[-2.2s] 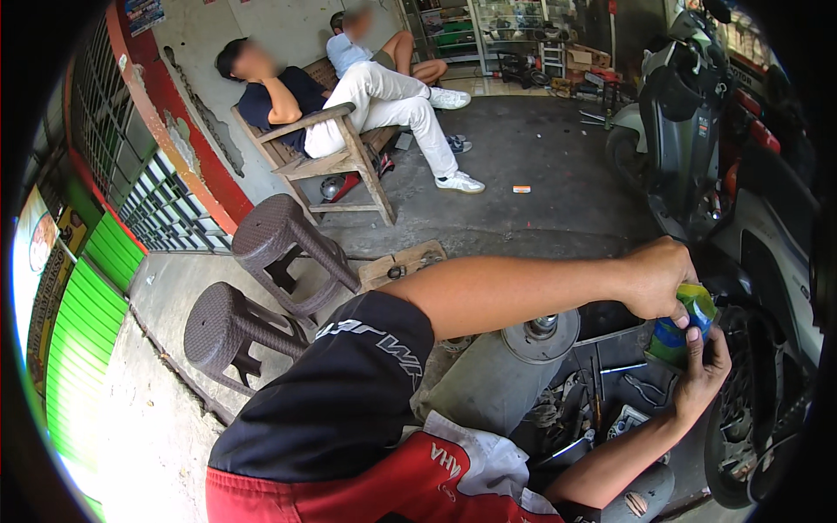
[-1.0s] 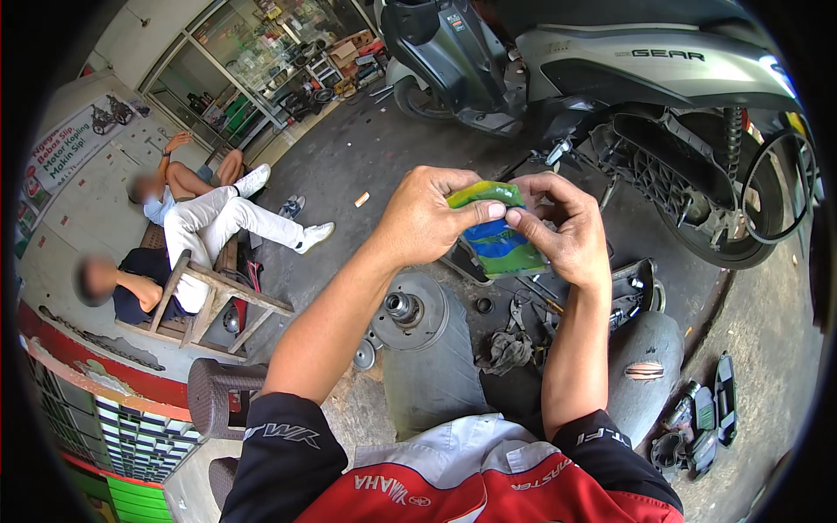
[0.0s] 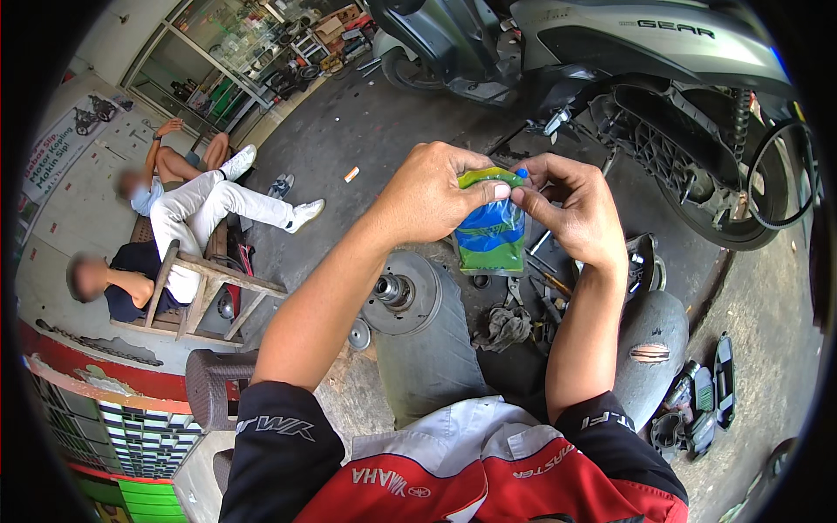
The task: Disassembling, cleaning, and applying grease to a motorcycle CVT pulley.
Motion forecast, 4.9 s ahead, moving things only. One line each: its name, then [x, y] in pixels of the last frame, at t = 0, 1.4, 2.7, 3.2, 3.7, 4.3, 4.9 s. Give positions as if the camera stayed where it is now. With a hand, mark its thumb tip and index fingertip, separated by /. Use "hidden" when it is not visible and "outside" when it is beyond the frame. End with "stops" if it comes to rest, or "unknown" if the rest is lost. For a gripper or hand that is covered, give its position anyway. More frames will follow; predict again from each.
green and blue grease pouch: [490, 222] [572, 249] [557, 245] stops
silver CVT pulley assembly: [396, 292] [396, 292] [396, 292] [394, 297] [433, 287] [446, 317] [430, 278]
dirty gray rag: [504, 328] [504, 328] [476, 271] [509, 302] hidden hidden hidden
left hand: [505, 192]/[495, 183] [357, 340]/[357, 349] [400, 281]/[413, 284] [364, 279]/[376, 287] [366, 290]/[421, 263] [378, 307]/[512, 257] [405, 299]/[453, 233]
right hand: [516, 194]/[515, 178] [587, 244]/[620, 248] [472, 277]/[514, 242] [478, 254]/[513, 205] [475, 244]/[492, 164] [468, 270]/[434, 173] [493, 288]/[524, 202]

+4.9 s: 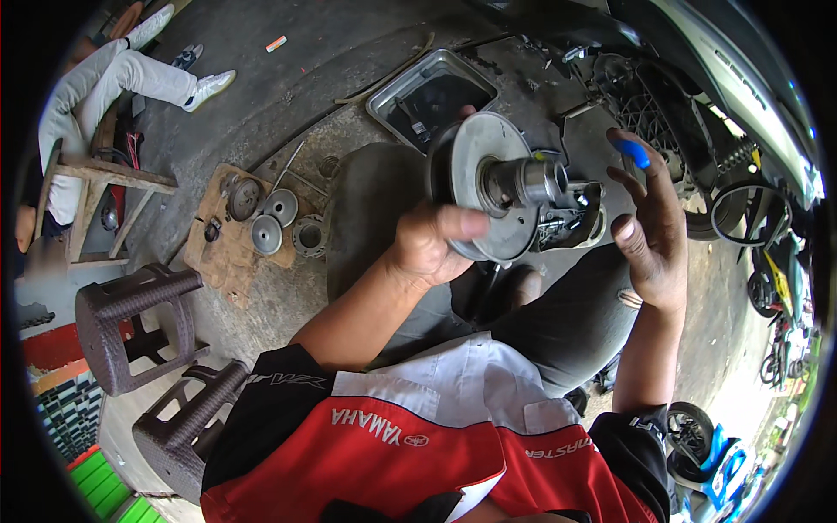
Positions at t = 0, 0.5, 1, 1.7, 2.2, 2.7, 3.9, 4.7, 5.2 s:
silver CVT pulley assembly: [494, 186] [506, 218] [488, 207] [484, 208] [487, 206] [498, 217] [497, 219] [499, 218] [494, 208]
left hand: [470, 213]/[503, 130] [504, 315]/[479, 112] [504, 318]/[456, 108] [483, 304]/[454, 102] [487, 297]/[462, 103] [487, 322]/[476, 109] [482, 313]/[479, 109] [485, 314]/[486, 110] [481, 307]/[478, 105]
right hand: [623, 232]/[623, 138] [544, 357]/[554, 177] [475, 359]/[523, 161] [533, 383]/[546, 177] [559, 388]/[529, 204] [669, 284]/[526, 179] [607, 373]/[538, 194] [508, 375]/[528, 206] [632, 337]/[532, 189]

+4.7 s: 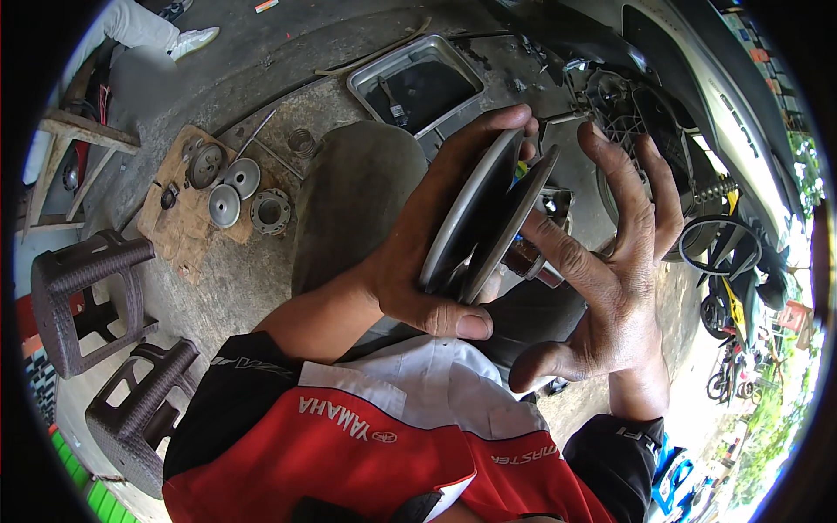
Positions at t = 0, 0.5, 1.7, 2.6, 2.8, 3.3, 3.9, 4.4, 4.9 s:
silver CVT pulley assembly: [494, 225] [494, 212] [514, 232] [507, 248] [505, 245] [509, 248] [502, 242] stops
left hand: [479, 331]/[504, 109] [477, 324]/[495, 101] [484, 341]/[513, 118] [476, 352]/[531, 141] [474, 349]/[521, 134] [481, 351]/[529, 139] [479, 342]/[519, 129] stops
right hand: [495, 393]/[530, 218] [627, 367]/[536, 201] [695, 275]/[552, 213] [577, 394]/[547, 230] [551, 408]/[528, 256] [701, 301]/[548, 223] [515, 417]/[520, 242] [683, 364]/[549, 220] [554, 378]/[548, 213]

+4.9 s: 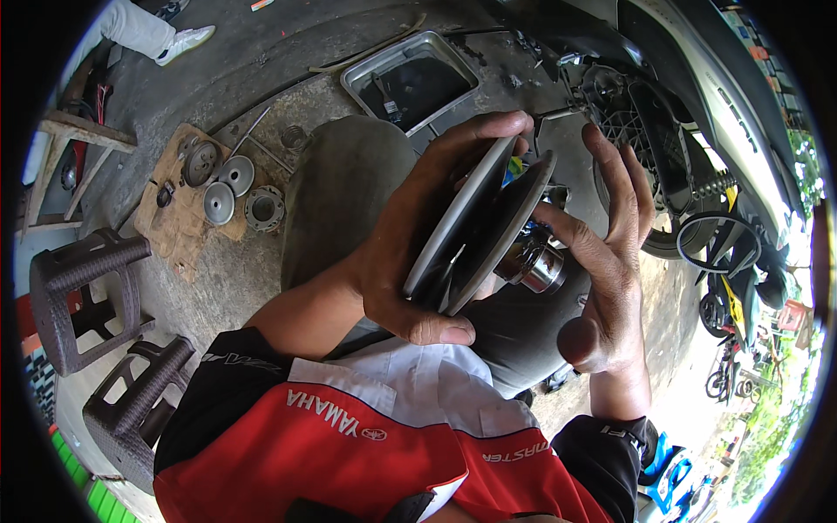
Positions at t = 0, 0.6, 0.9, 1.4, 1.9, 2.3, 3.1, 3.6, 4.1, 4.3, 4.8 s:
silver CVT pulley assembly: [484, 233] [487, 233] [488, 236] [481, 230] [481, 236] [483, 230] [484, 231] [495, 227] [502, 177] [483, 167] [489, 188]
left hand: [459, 334]/[499, 112] [466, 331]/[500, 108] [463, 338]/[508, 116] [461, 334]/[504, 110] [459, 339]/[504, 114] [461, 327]/[499, 110] [463, 331]/[502, 108] [444, 212]/[527, 157] [377, 108]/[510, 127] [388, 120]/[493, 113] [479, 238]/[494, 106]
right hand: [538, 376]/[537, 204] [591, 379]/[540, 222] [619, 349]/[527, 202] [504, 410]/[499, 259] [533, 388]/[542, 219] [518, 399]/[526, 252] [489, 398]/[502, 244] [584, 209]/[601, 99] [570, 181]/[563, 147] [559, 196]/[567, 162] [568, 301]/[603, 177]

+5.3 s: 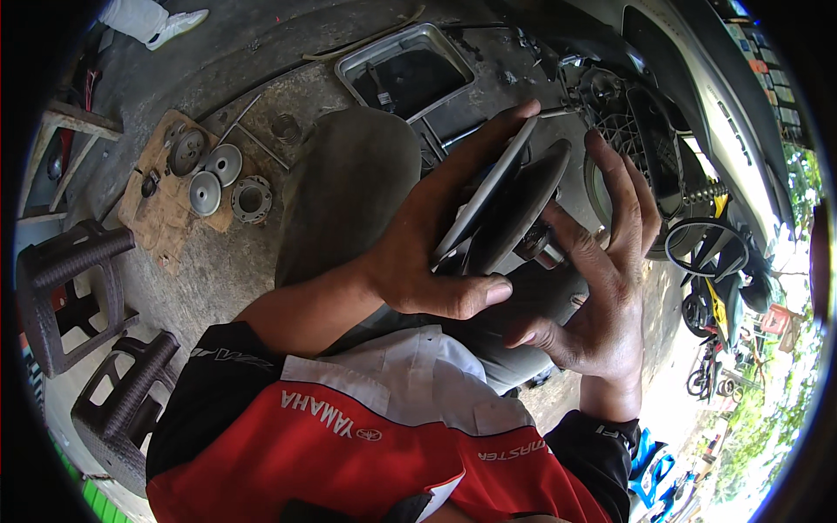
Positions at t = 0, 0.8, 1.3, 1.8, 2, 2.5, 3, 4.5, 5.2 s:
silver CVT pulley assembly: [507, 203] [503, 199] [509, 212] [511, 214] [509, 212] [502, 206] [503, 214] [512, 218] [513, 219]
left hand: [490, 301]/[518, 110] [490, 283]/[515, 111] [488, 297]/[523, 114] [491, 301]/[532, 123] [493, 305]/[533, 122] [491, 290]/[526, 119] [501, 304]/[535, 127] [498, 305]/[539, 128] [498, 309]/[537, 137]
right hand: [487, 335]/[544, 200] [480, 350]/[527, 227] [522, 331]/[553, 199] [506, 347]/[547, 216] [504, 351]/[544, 221] [503, 341]/[543, 237] [506, 343]/[535, 249] [507, 380]/[552, 222] [540, 364]/[588, 227]

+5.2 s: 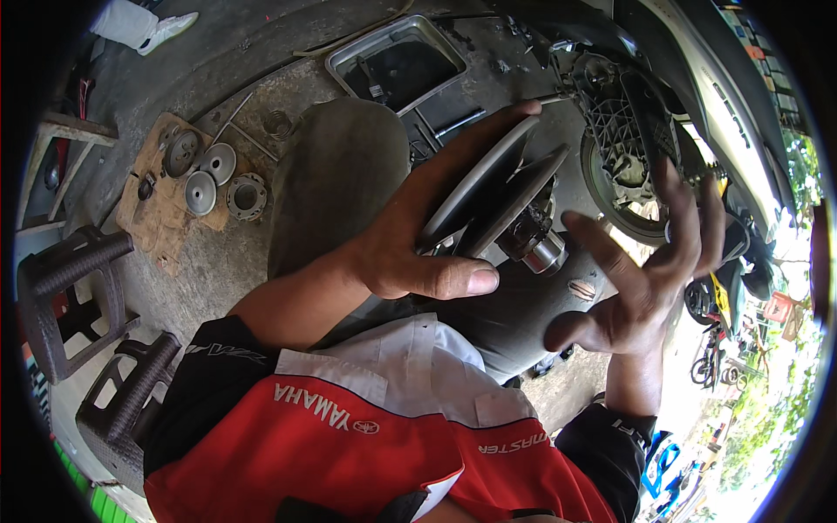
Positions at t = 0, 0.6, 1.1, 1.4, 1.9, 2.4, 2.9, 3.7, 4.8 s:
green and blue grease pouch: hidden hidden hidden hidden hidden hidden hidden [509, 154] [526, 58]
silver CVT pulley assembly: [500, 200] [502, 192] [501, 197] [499, 194] [504, 200] [501, 198] [505, 198] [389, 149] [417, 151]
left hand: [486, 293]/[524, 116] [489, 273]/[515, 108] [491, 280]/[520, 114] [484, 283]/[519, 112] [494, 284]/[522, 116] [482, 282]/[524, 116] [501, 280]/[519, 103] [244, 147]/[318, 97] [502, 22]/outside
right hand: [535, 351]/[581, 208] [505, 373]/[523, 227] [517, 358]/[531, 195] [468, 343]/[515, 216] [642, 324]/[538, 197] [526, 338]/[538, 199] [461, 321]/[542, 199] [630, 116]/[641, 98] [536, 70]/[568, 38]

